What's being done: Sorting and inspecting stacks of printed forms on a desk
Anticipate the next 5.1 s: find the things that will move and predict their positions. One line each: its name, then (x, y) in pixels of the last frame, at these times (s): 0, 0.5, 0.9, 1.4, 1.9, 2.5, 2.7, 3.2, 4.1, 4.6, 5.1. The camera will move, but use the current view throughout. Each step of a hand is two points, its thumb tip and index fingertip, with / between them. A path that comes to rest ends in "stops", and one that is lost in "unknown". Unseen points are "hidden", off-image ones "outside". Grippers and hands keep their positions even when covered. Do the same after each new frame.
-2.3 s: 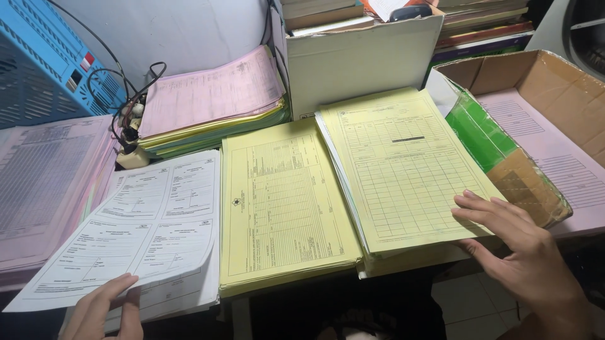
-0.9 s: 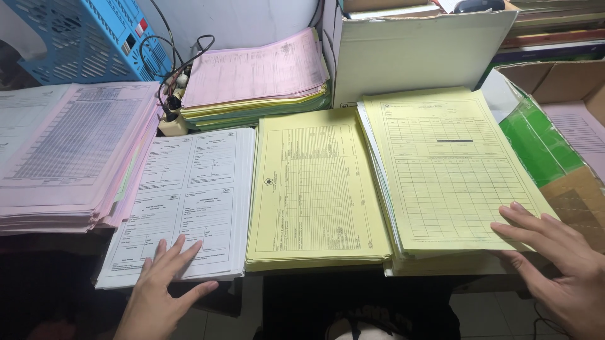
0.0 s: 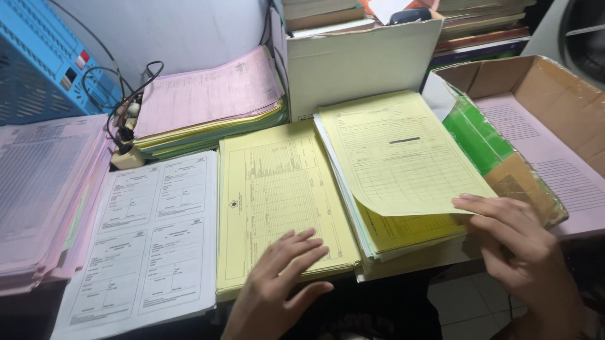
yellow grid forms with black bar: (403, 161) (405, 165) (415, 169) (414, 170) (415, 170) (410, 173) (395, 175) (304, 205) (287, 205) (288, 196) (288, 196)
left hand: (334, 288)/(326, 249) (379, 277)/(380, 249) (379, 272)/(378, 243) (378, 269)/(375, 244) (377, 271)/(375, 245) (379, 273)/(377, 245) (365, 284)/(359, 258) (208, 256)/(214, 242) (242, 279)/(227, 249) (256, 294)/(243, 257) (282, 262)/(270, 237)
right hand: (475, 229)/(462, 221) (468, 240)/(455, 230) (487, 211)/(497, 213) (501, 212)/(477, 211) (490, 212)/(523, 187) (476, 221)/(462, 218) (445, 230)/(432, 227) (340, 258)/(329, 256) (300, 276)/(306, 278) (306, 283)/(305, 275) (432, 219)/(436, 212)

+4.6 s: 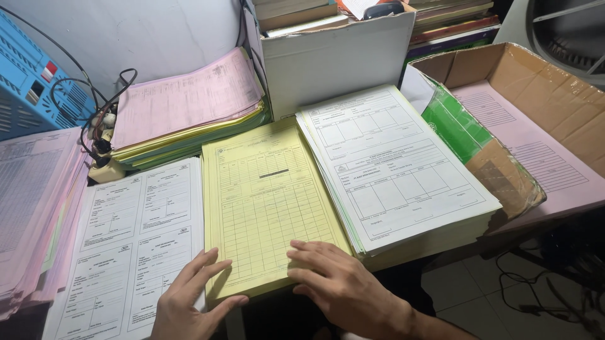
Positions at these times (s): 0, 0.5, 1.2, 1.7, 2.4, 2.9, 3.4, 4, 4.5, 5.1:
white form with two tables: (389, 161) (389, 161) (389, 161) (389, 161) (389, 161) (390, 156) (390, 163) (322, 185) (196, 229) (134, 243)
left hand: (245, 300)/(229, 263) (267, 266)/(254, 242) (308, 234)/(302, 242) (312, 233)/(304, 241) (320, 240)/(309, 241) (322, 243)/(317, 247) (384, 270)/(373, 265) (338, 264)/(338, 258) (184, 309)/(188, 283) outside/(122, 309)
right hand: (293, 285)/(292, 277) (412, 211)/(415, 204) (447, 190)/(433, 200) (450, 190)/(434, 202) (442, 227)/(434, 202) (463, 208)/(451, 206) (473, 219)/(452, 221) (415, 264)/(387, 246) (434, 237)/(425, 216) (435, 229)/(422, 211)

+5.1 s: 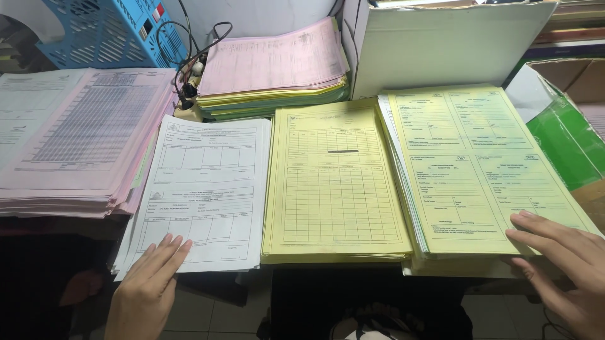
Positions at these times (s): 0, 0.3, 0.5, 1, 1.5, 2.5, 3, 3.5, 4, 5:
yellow forms with four panels: (472, 154) (472, 154) (472, 154) (472, 155) (475, 163) (490, 164) (490, 172) (482, 165) (479, 167) (348, 182)
left hand: (167, 269)/(188, 242) (211, 285)/(210, 240) (202, 283)/(202, 240) (204, 279)/(197, 235) (274, 257)/(267, 229) (452, 258)/(451, 240) (439, 254)/(443, 240) (438, 255)/(436, 239) (438, 258)/(436, 239) (266, 260)/(251, 207)
right hand: (518, 255)/(509, 232) (516, 256)/(509, 231) (522, 254)/(511, 231) (523, 251)/(512, 233) (557, 253)/(543, 243) (569, 255)/(558, 260) (577, 247)/(572, 246) (581, 247)/(564, 252) (558, 251)/(583, 236) (376, 244)/(350, 240)

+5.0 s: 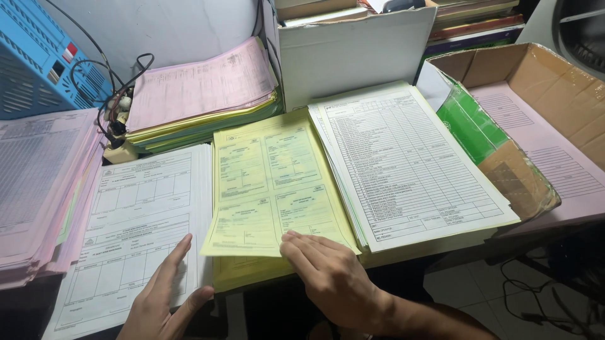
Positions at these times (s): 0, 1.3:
yellow forms with four panels: (272, 194) (280, 181)
left hand: (209, 288)/(190, 235) (245, 285)/(231, 239)
right hand: (308, 248)/(283, 249) (325, 305)/(317, 291)

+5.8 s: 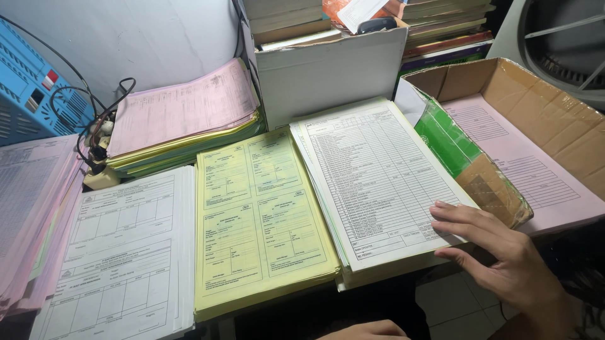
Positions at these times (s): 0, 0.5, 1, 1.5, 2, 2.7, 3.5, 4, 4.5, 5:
white checklist form: (378, 176) (380, 177) (378, 181) (345, 192) (314, 216) (214, 237) (133, 250) (123, 250) (128, 252) (128, 249)
right hand: (438, 255)/(431, 225) (474, 234)/(448, 227) (446, 238)/(433, 243) (383, 298)/(363, 282) (386, 266)/(379, 259) (420, 258)/(408, 233) (418, 258)/(408, 232) (415, 260)/(404, 231) (415, 262)/(405, 234) (420, 259)/(407, 235)

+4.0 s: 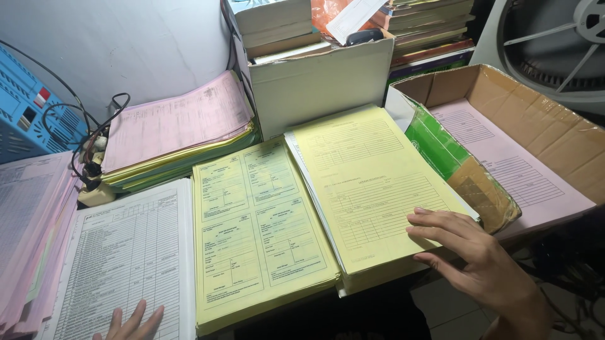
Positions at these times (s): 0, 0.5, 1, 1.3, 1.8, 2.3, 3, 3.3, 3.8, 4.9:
left hand: outside/(164, 308) outside/(161, 313) outside/(144, 305) outside/(135, 308) outside/(137, 307) outside/(147, 311) outside/(153, 303) (216, 339)/(194, 291) (287, 317)/(282, 281) (296, 311)/(296, 272)
right hand: (418, 260)/(405, 232) (418, 262)/(407, 234) (422, 259)/(409, 235) (422, 260)/(409, 236) (421, 260)/(409, 237) (427, 264)/(414, 235) (461, 224)/(445, 226) (451, 226)/(445, 232) (451, 229)/(447, 220) (454, 217)/(468, 213)

